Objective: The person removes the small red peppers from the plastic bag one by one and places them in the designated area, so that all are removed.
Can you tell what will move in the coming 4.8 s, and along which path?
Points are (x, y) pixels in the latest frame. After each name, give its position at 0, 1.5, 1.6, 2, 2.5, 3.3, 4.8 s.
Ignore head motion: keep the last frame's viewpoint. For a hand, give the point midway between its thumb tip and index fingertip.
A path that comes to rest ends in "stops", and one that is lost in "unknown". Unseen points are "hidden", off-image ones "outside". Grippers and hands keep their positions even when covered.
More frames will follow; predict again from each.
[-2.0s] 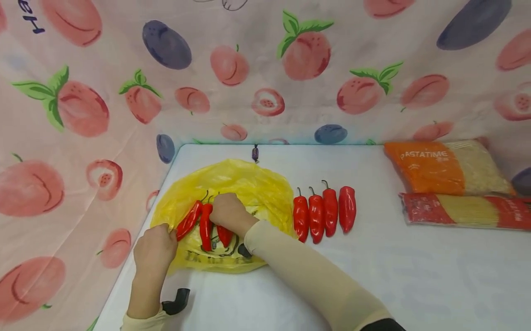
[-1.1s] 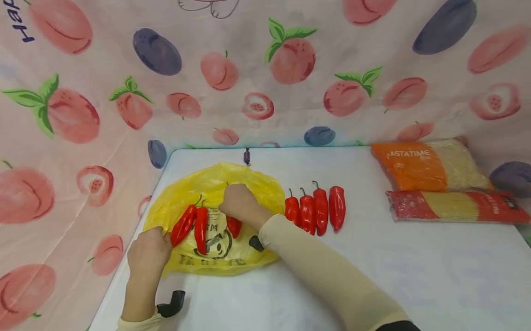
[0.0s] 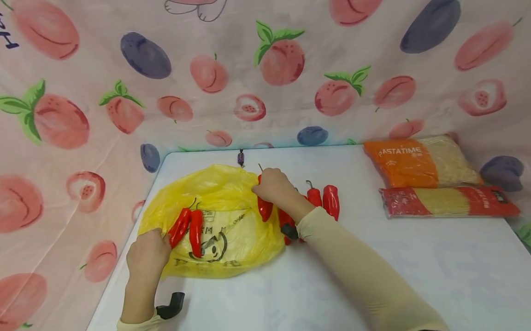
red pepper: (265, 199) (327, 190) (330, 192) (342, 198) (348, 207) stops
right hand: (261, 191) (327, 181) (331, 181) (342, 187) (348, 197) (348, 198) (250, 186)

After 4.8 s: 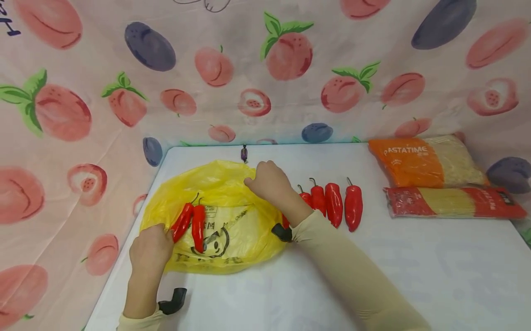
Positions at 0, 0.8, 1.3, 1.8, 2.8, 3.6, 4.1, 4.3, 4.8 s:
red pepper: (198, 227) (198, 230) (198, 234) (199, 236) (209, 231) (235, 201) (255, 192) (268, 188) (306, 183)
right hand: (254, 183) (207, 216) (201, 223) (197, 227) (207, 223) (234, 202) (254, 187) (267, 182) (307, 177)

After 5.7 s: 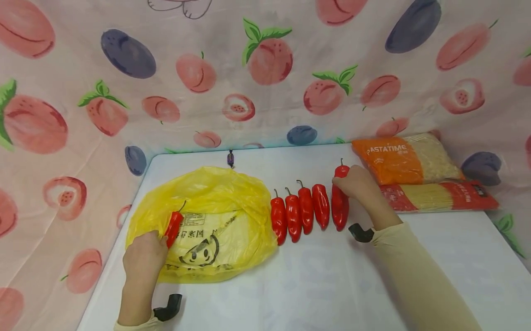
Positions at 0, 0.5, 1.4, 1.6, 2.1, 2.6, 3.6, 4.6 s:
red pepper: (341, 188) (355, 197) (350, 206) stops
right hand: (342, 183) (355, 192) (353, 198) (351, 191) (315, 172) (266, 174) (201, 205) (176, 225)

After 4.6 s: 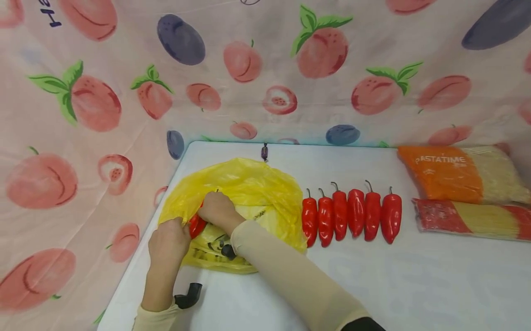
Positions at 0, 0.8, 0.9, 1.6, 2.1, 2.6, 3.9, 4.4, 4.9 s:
red pepper: (199, 221) (202, 223) (204, 224) (239, 198) (277, 180) (317, 178) (413, 214) (411, 220) (413, 221)
left hand: (188, 231) (189, 232) (190, 232) (189, 223) (194, 222) (194, 222) (200, 221) (199, 224) (183, 190)
right hand: (208, 214) (202, 213) (209, 209) (242, 187) (281, 169) (322, 167) (414, 206) (407, 215) unknown

